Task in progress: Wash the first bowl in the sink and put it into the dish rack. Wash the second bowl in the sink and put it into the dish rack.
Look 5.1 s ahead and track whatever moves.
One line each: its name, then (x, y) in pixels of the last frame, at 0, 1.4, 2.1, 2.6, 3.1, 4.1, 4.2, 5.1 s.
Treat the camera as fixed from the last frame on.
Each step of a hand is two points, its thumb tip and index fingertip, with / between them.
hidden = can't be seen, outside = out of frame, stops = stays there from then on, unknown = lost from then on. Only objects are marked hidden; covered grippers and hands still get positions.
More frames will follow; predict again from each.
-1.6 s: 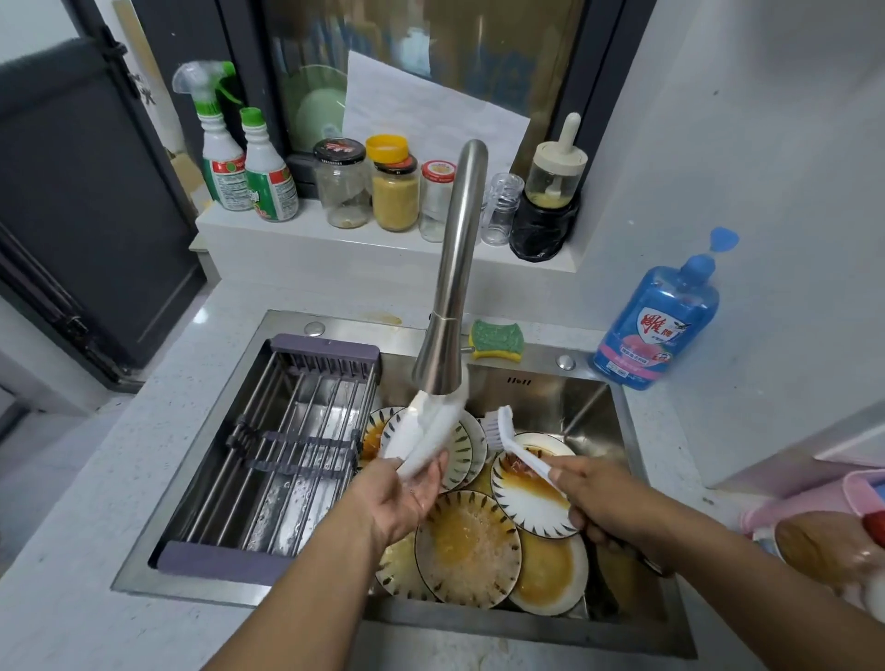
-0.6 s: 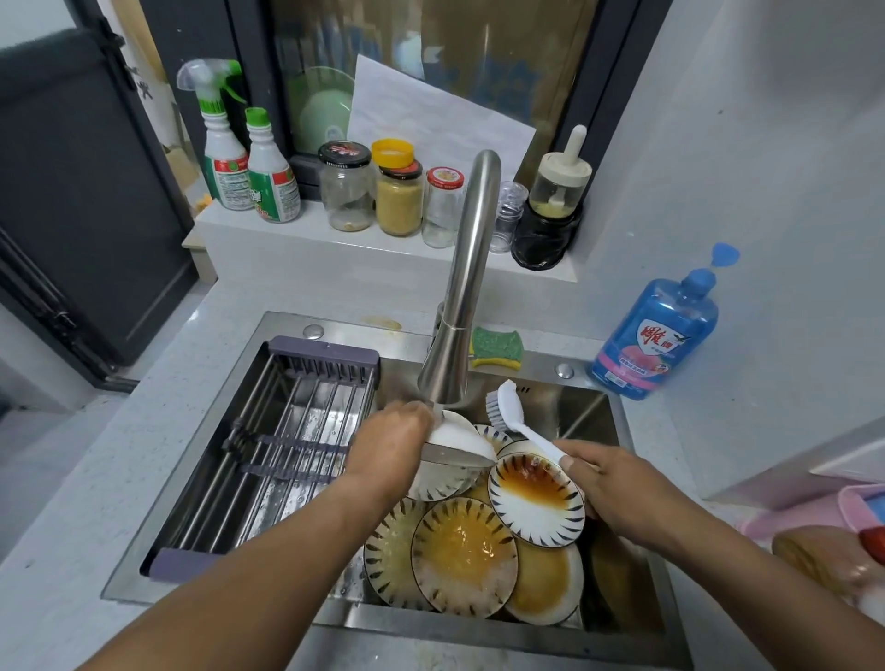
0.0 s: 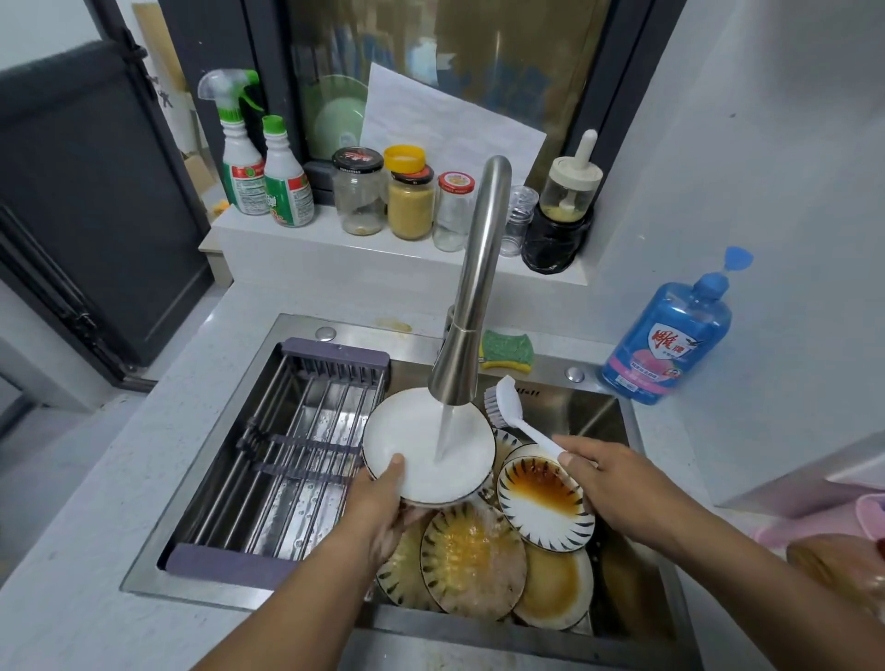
white bowl with dark rim: (429, 445) (413, 447) (289, 387) (281, 389) (276, 395) (269, 397) stops
white dish brush: (534, 433) (543, 453) (503, 482) (495, 480) (479, 478) (506, 483) (510, 486) (501, 485)
left hand: (403, 457)/(399, 460) (377, 445)/(381, 409) (246, 375)/(255, 363) (256, 375)/(256, 359) (250, 389)/(249, 333) (420, 522)/(420, 527) (414, 525)/(417, 531) (411, 483)/(409, 474)
right hand: (560, 448)/(546, 436) (564, 471)/(554, 456) (527, 488)/(511, 486) (520, 487)/(504, 475) (504, 490)/(485, 478) (532, 496)/(512, 495) (537, 497)/(518, 498) (527, 497)/(514, 485)

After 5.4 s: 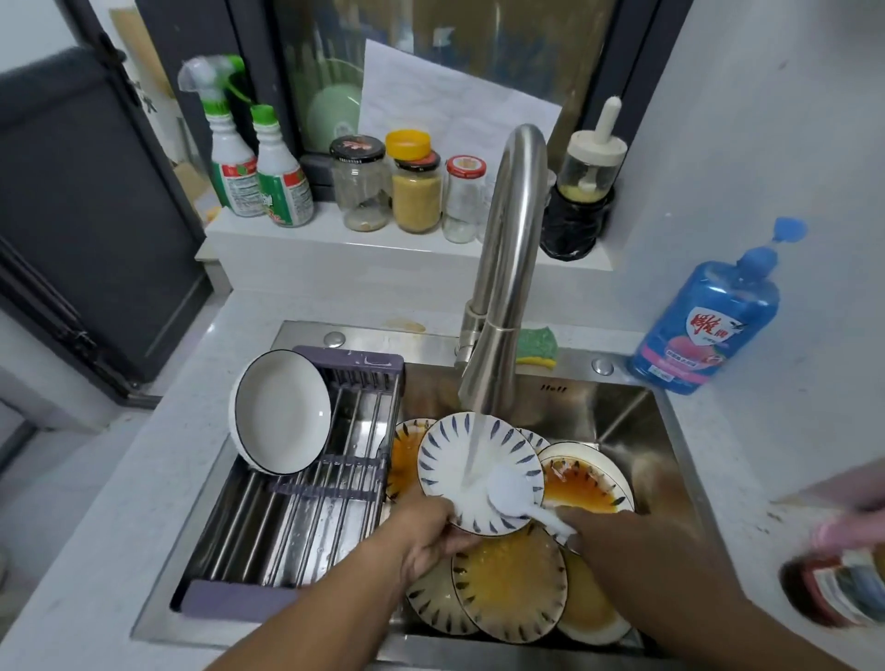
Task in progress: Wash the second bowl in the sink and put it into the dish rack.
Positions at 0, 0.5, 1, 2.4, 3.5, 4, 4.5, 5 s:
white bowl with blue leaf pattern: (478, 473) (470, 499) (467, 497) (471, 500) (462, 482) (479, 474) (496, 470) (462, 484)
white dish brush: (539, 512) (486, 522) (467, 505) (527, 472) (541, 518) (553, 442) (571, 429) (564, 442)
left hand: (456, 524)/(465, 483) (446, 556)/(456, 512) (440, 551)/(453, 504) (437, 482)/(450, 489) (418, 463)/(437, 478) (424, 449)/(449, 477) (481, 521)/(489, 460) (465, 486)/(459, 449)
right hand: (573, 532)/(547, 498) (521, 533)/(499, 508) (505, 514)/(484, 489) (562, 480)/(538, 466) (581, 522)/(550, 502) (539, 464)/(554, 477) (550, 471)/(538, 479) (601, 456)/(577, 435)

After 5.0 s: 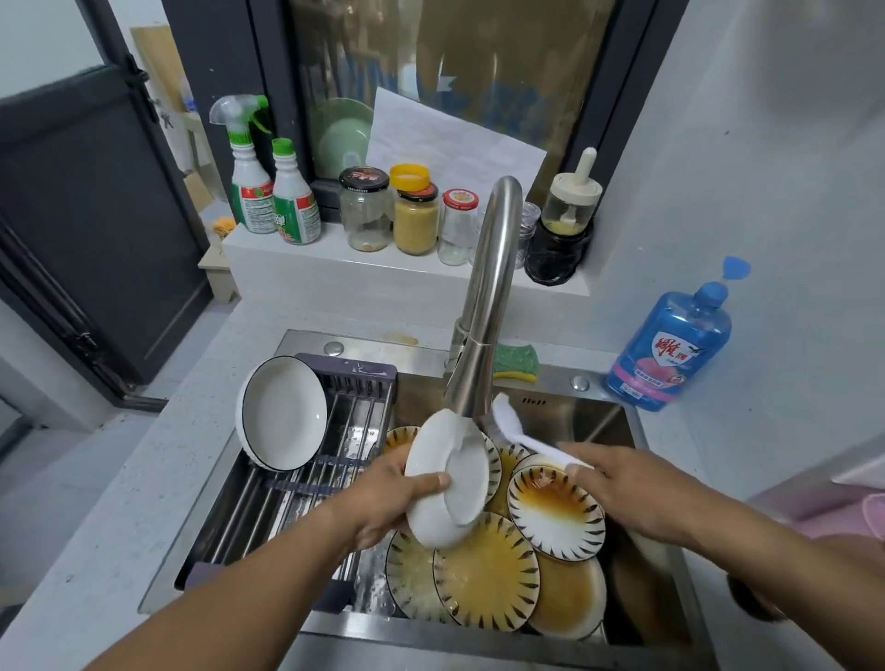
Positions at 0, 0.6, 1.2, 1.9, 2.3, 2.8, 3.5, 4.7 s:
white bowl with blue leaf pattern: (448, 479) (456, 482) (441, 459) (445, 496) (446, 478) (452, 465) (454, 475) (467, 454)
white dish brush: (536, 445) (467, 468) (538, 483) (511, 443) (539, 439) (520, 458) (514, 450) (538, 420)
left hand: (450, 481)/(447, 451) (454, 499)/(454, 454) (420, 455)/(433, 452) (440, 508)/(453, 480) (430, 489)/(440, 459) (434, 467)/(439, 445) (439, 474)/(442, 454) (451, 493)/(479, 470)
right hand: (566, 458)/(549, 441) (511, 472)/(488, 456) (573, 497)/(549, 464) (544, 446)/(521, 435) (568, 440)/(549, 434) (550, 470)/(533, 448) (537, 459)/(520, 449) (507, 453)/(517, 469)

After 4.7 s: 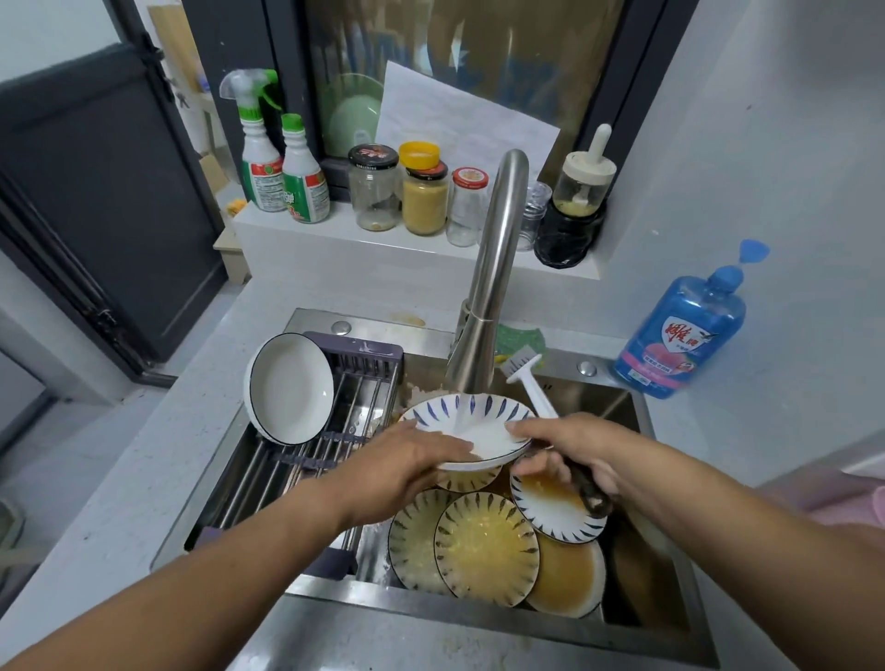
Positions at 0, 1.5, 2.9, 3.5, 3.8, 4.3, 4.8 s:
white bowl with blue leaf pattern: (467, 430) (460, 440) (462, 419) (445, 443) (444, 443) (449, 408) (436, 437)
white dish brush: (541, 400) (459, 472) (566, 446) (566, 434) (565, 430) (543, 433) (556, 440)
left hand: (450, 468)/(479, 446) (408, 414)/(442, 441) (421, 416)/(450, 397) (411, 445)/(414, 430) (427, 473)/(432, 464) (442, 445)/(474, 426) (403, 425)/(403, 421)
right hand: (508, 431)/(517, 448) (497, 477)/(475, 453) (601, 445)/(579, 439) (602, 439)/(582, 429) (601, 434)/(579, 427) (585, 443)/(559, 431) (600, 448)/(574, 435)

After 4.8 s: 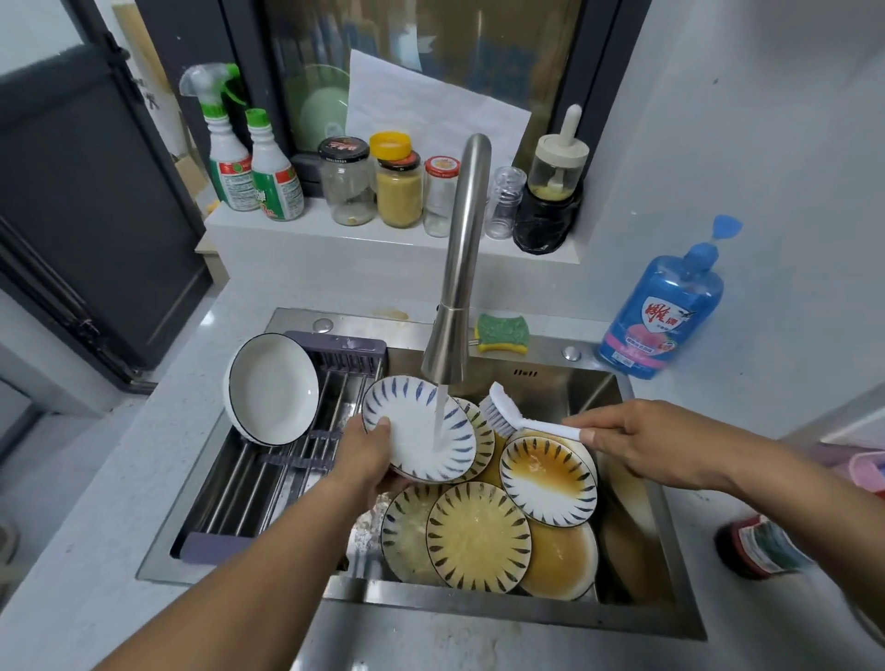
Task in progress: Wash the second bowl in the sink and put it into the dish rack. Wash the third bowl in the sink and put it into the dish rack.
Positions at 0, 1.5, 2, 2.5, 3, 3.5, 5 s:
white bowl with blue leaf pattern: (419, 429) (301, 371) (284, 389) (280, 387) (278, 386) (271, 387) (271, 387)
white bowl with blue leaf pattern: (478, 537) (478, 537) (478, 537) (478, 537) (478, 537) (478, 537) (442, 476)
white dish brush: (534, 425) (502, 442) (497, 444) (489, 440) (476, 436) (514, 462) (486, 460)
left hand: (383, 419)/(384, 416) (271, 338)/(275, 337) (242, 367)/(257, 356) (240, 367)/(251, 340) (234, 377)/(242, 339) (415, 511)/(407, 518) (407, 486)/(423, 466)
right hand: (577, 430)/(551, 419) (531, 443)/(516, 436) (523, 445)/(512, 440) (516, 441)/(504, 436) (507, 438)/(494, 431) (542, 470)/(530, 458) (507, 469)/(496, 455)

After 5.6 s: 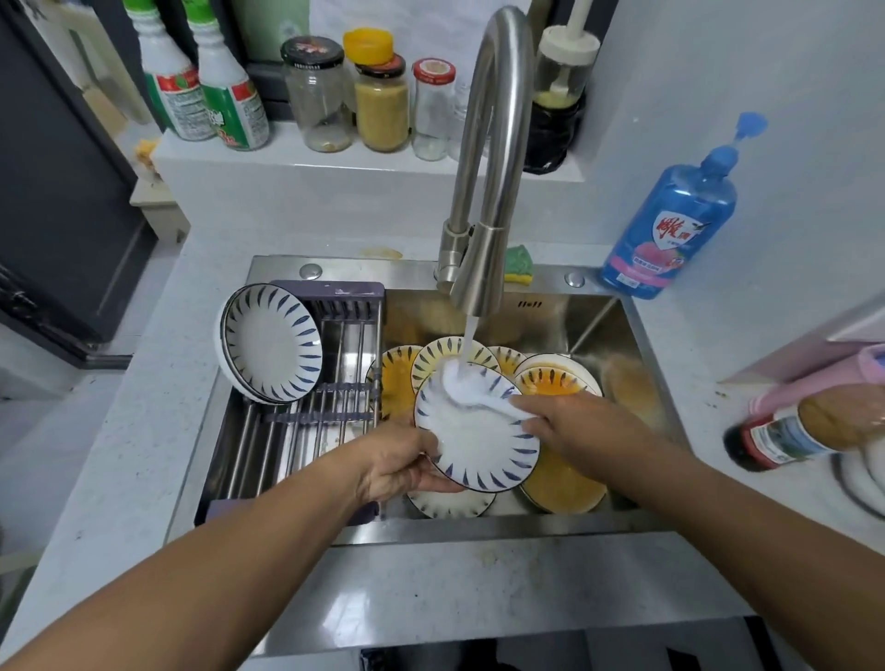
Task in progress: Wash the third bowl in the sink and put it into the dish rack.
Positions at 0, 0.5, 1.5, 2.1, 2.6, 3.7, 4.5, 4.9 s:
white bowl with blue leaf pattern: (477, 427) (505, 418) (485, 410) (491, 420) (478, 409) (480, 393) (481, 391) (464, 359)
white dish brush: (496, 403) (562, 401) (497, 383) (520, 391) (545, 388) (557, 339) (505, 371) (513, 379)
left hand: (444, 462)/(456, 427) (474, 460)/(478, 416) (451, 396)/(457, 416) (445, 385)/(457, 411) (429, 370)/(442, 397) (478, 415)/(477, 392) (470, 400)/(473, 366) (438, 345)/(459, 353)
right hand: (527, 416)/(508, 395) (596, 408)/(569, 387) (534, 390)/(512, 375) (554, 401)/(528, 382) (578, 399)/(555, 380) (573, 340)/(564, 364) (542, 373)/(519, 352) (590, 405)/(537, 372)

